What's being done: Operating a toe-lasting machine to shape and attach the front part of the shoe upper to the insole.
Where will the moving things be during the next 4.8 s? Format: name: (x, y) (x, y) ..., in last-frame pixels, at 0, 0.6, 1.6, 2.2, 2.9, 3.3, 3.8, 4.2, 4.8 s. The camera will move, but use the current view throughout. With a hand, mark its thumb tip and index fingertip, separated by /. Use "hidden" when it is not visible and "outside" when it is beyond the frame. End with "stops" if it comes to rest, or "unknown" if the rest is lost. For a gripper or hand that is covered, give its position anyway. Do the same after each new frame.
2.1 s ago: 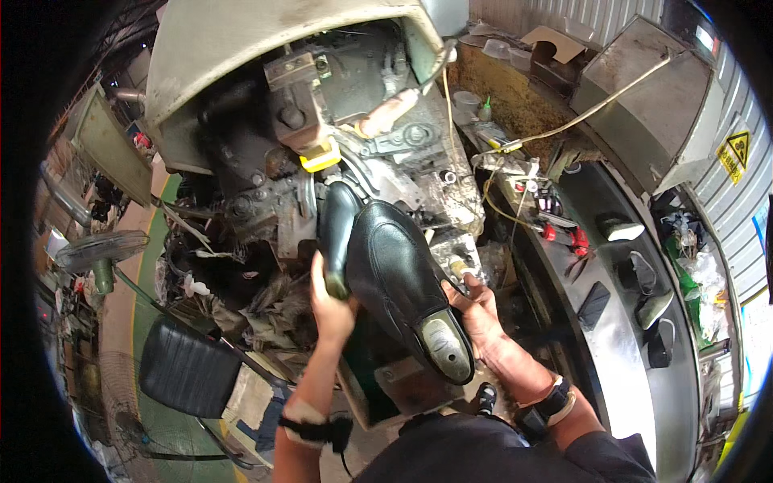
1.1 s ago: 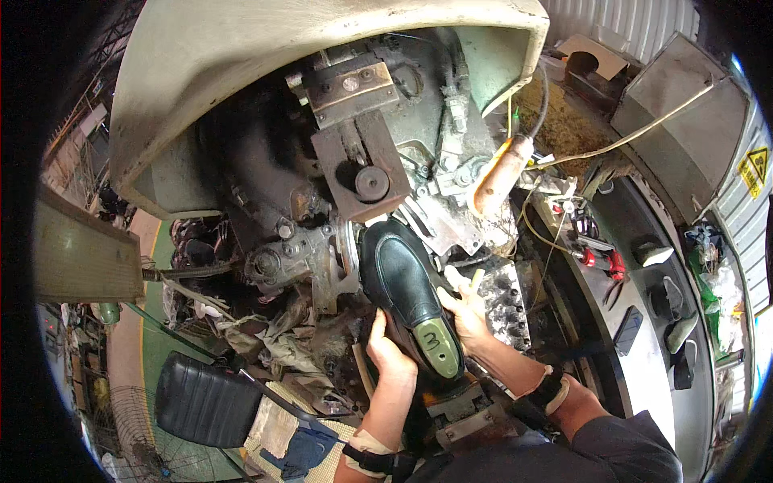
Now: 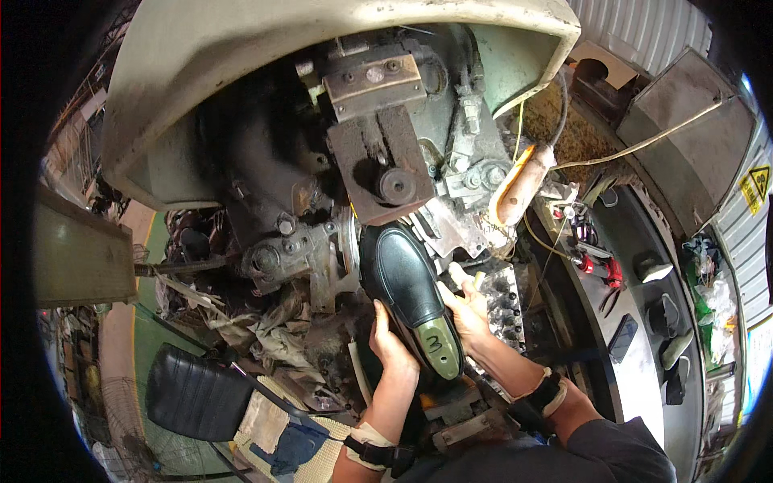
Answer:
black leather shoe on a green last: hidden hidden hidden hidden hidden outside (539, 461) (661, 428) outside
left hand: (374, 304)/(392, 295) (380, 304)/(396, 294) (309, 373)/(312, 375) (345, 387)/(338, 385) (446, 404)/(444, 387) (285, 442)/(277, 412) (437, 411)/(449, 366) (652, 396)/(643, 356) (594, 393)/(588, 384)
right hand: (438, 285)/(455, 265) (443, 283)/(457, 265) (514, 287)/(522, 284) (582, 328)/(583, 327) (560, 305)/(559, 298) (456, 471)/(434, 451) (578, 424)/(534, 402) (636, 431)/(620, 405) outside

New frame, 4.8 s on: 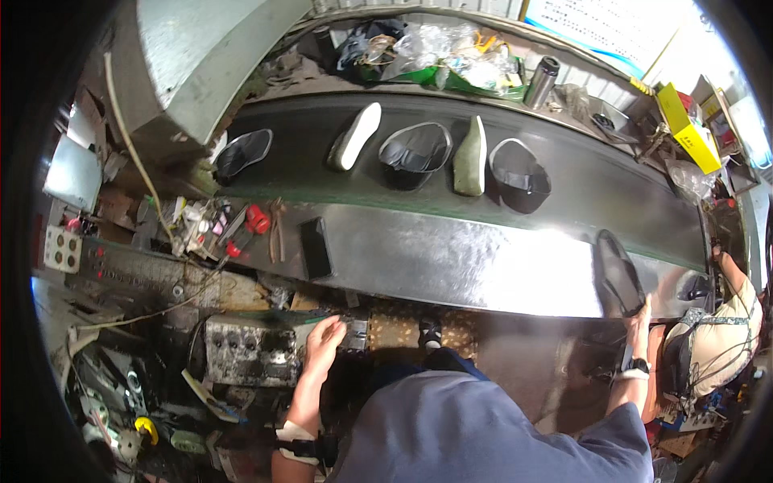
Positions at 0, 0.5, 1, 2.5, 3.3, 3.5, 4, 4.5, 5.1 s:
black leather shoe on a green last: (617, 275) (671, 270) (671, 270) (671, 270) (671, 270) (671, 270) hidden hidden hidden
black leather shoe on a green last: (179, 440) (179, 440) (179, 440) (179, 440) (179, 440) (179, 440) (179, 440) (157, 423) hidden
black leather shoe upper: (519, 175) (531, 170) (533, 240) (480, 255) (470, 284) (449, 280) (290, 345) (200, 423) (183, 417)
green shoe last with white insole: (470, 158) (470, 158) (470, 158) (478, 305) (481, 328) (468, 327) (359, 374) (254, 438) (209, 433)
left hand: (346, 326)/(343, 316) (358, 310)/(354, 302) (475, 208)/(461, 187) (468, 216)/(463, 219) (468, 246)/(449, 241) (445, 242)/(434, 239) (246, 310)/(245, 306) (180, 411)/(176, 422) (187, 444)/(188, 431)
right hand: (650, 297)/(638, 296) (537, 193)/(547, 208) (549, 292)/(555, 283) (460, 336)/(472, 327) (467, 342)/(495, 314) (465, 338)/(495, 303) (314, 335)/(311, 314) (201, 410)/(195, 391) (182, 411)/(183, 390)

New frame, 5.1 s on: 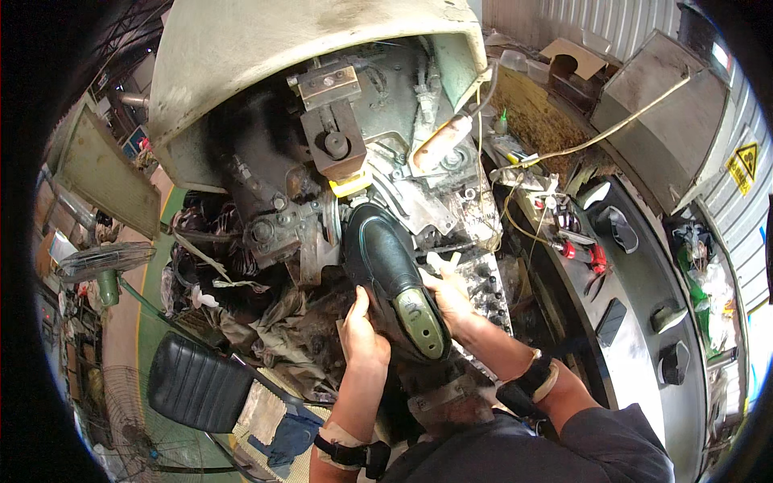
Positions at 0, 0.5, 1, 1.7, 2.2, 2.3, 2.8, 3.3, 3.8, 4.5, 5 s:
green shoe last with white insole: (418, 321) (404, 308) stops
left hand: (358, 288)/(374, 280) (359, 280)/(375, 272) (359, 283)/(371, 279) (357, 279)/(370, 275) (356, 281)/(371, 276) (344, 295)/(351, 295) (308, 390)/(299, 390) (360, 403)/(361, 398) (340, 376)/(331, 369) (403, 397)/(399, 380) (276, 389)/(274, 381)
right hand: (417, 270)/(424, 255) (416, 265)/(427, 252) (414, 265)/(434, 246) (413, 260)/(435, 243) (421, 256)/(426, 254) (435, 261)/(436, 258) (504, 278)/(520, 270) (510, 307)/(520, 299) (496, 331)/(504, 324) (494, 314)/(507, 299) (459, 385)/(450, 348)

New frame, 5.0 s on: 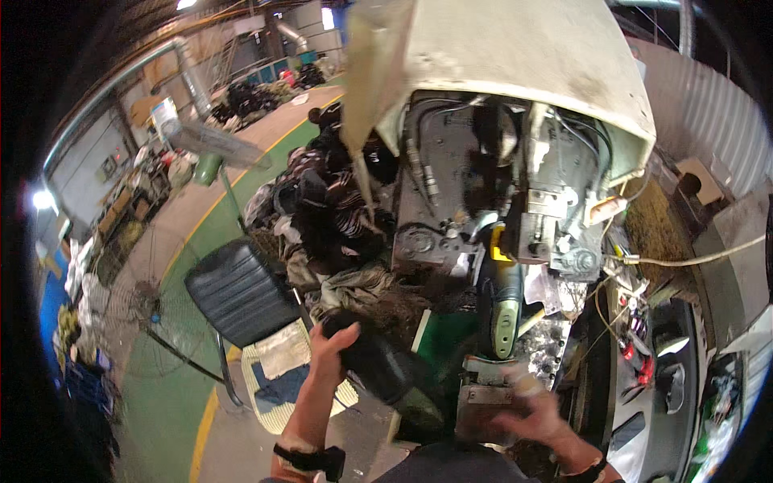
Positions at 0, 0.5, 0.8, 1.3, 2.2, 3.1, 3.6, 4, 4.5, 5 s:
black leather shoe on a green last: (384, 368) (500, 382) (570, 406) outside hidden hidden hidden hidden hidden hidden
black leather shoe upper: (672, 465) (672, 465) (672, 465) (672, 465) hidden outside outside outside outside (591, 404)
green shoe last with white insole: (676, 432) (676, 432) (676, 432) (676, 432) outside outside outside outside outside (605, 461)
left hand: (358, 331)/(357, 325) (522, 362)/(521, 331) (593, 343)/(592, 345) (636, 454)/(623, 459) outside/(659, 480) outside outside/(630, 482) outside (635, 466)/(632, 455) (562, 303)/(541, 278)
right hand: (506, 406)/(518, 370) (492, 448)/(546, 408) (547, 470)/(615, 437) outside outside outside outside outside outside (592, 410)/(592, 402)

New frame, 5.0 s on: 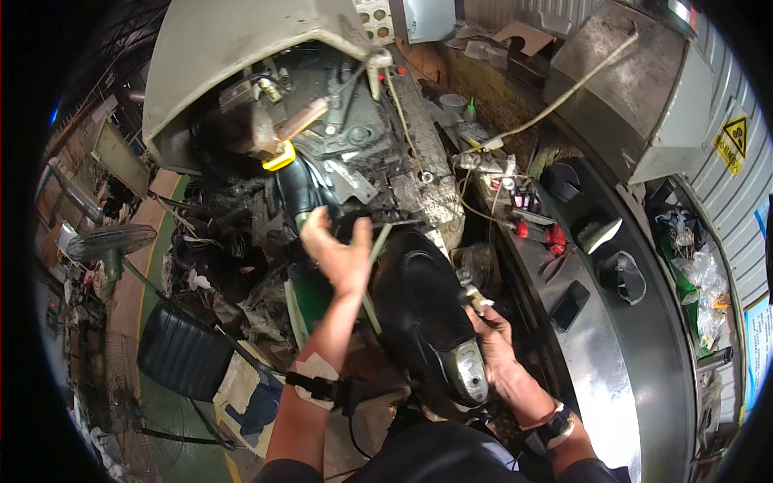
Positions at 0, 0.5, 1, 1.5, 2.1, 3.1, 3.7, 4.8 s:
black leather shoe upper: (302, 193) (283, 294) hidden hidden hidden hidden (199, 320) (668, 343)
green shoe last with white insole: (307, 222) hidden hidden hidden hidden hidden (247, 349) (672, 378)
black leather shoe upper: (423, 308) (296, 252) (290, 222) (296, 220) (296, 222) stops
green shoe last with white insole: (467, 371) (310, 305) (294, 265) (303, 267) (305, 266) (311, 270) stops
left hand: (364, 221)/(323, 210) (302, 301)/(291, 279) (287, 247)/(301, 242) (294, 253)/(306, 250) (299, 251)/(312, 247) (357, 344)/(359, 338) (202, 334)/(197, 313) (545, 269)/(551, 274)
right hand: (469, 311)/(468, 303) (356, 257)/(361, 248) (340, 240)/(350, 230) (341, 239)/(351, 229) (339, 228)/(353, 218) (464, 274)/(476, 265) (328, 362)/(306, 331) (557, 397)/(582, 375)

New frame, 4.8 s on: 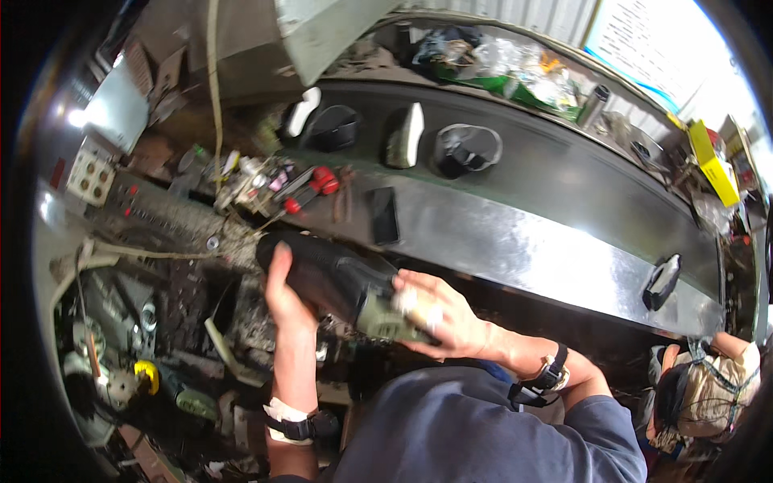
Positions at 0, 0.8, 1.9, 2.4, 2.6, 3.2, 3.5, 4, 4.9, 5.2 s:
black leather shoe upper: (329, 278) (651, 221) (651, 221) (651, 221) (651, 221) (651, 221) (651, 221) (651, 221) (651, 221) hidden
green shoe last with white insole: (386, 319) (640, 193) (640, 193) (640, 193) (640, 193) (640, 193) (640, 193) hidden hidden hidden
black leather shoe upper: (467, 150) (467, 150) (535, 236) (470, 252) (469, 240) (479, 272) (471, 270) (385, 268) (217, 360) (216, 349)
green shoe last with white insole: (406, 136) (406, 136) (487, 226) (495, 280) (488, 270) (502, 302) (498, 298) (424, 321) (231, 402) (224, 389)
left hand: (280, 252)/(302, 240) (454, 190)/(468, 171) (492, 281)/(504, 274) (468, 198)/(470, 203) (470, 190)/(467, 197) (488, 231)/(467, 223) (474, 222)/(459, 219) (323, 242)/(306, 245) (193, 421)/(195, 405) (187, 403)/(191, 391)
right hand: (411, 333)/(404, 299) (538, 248)/(542, 241) (567, 277)/(552, 269) (492, 315)/(488, 293) (482, 304)/(487, 289) (491, 318)/(510, 286) (497, 306)/(514, 270) (384, 271)/(382, 256) (193, 366)/(195, 352) (197, 358)/(195, 347)

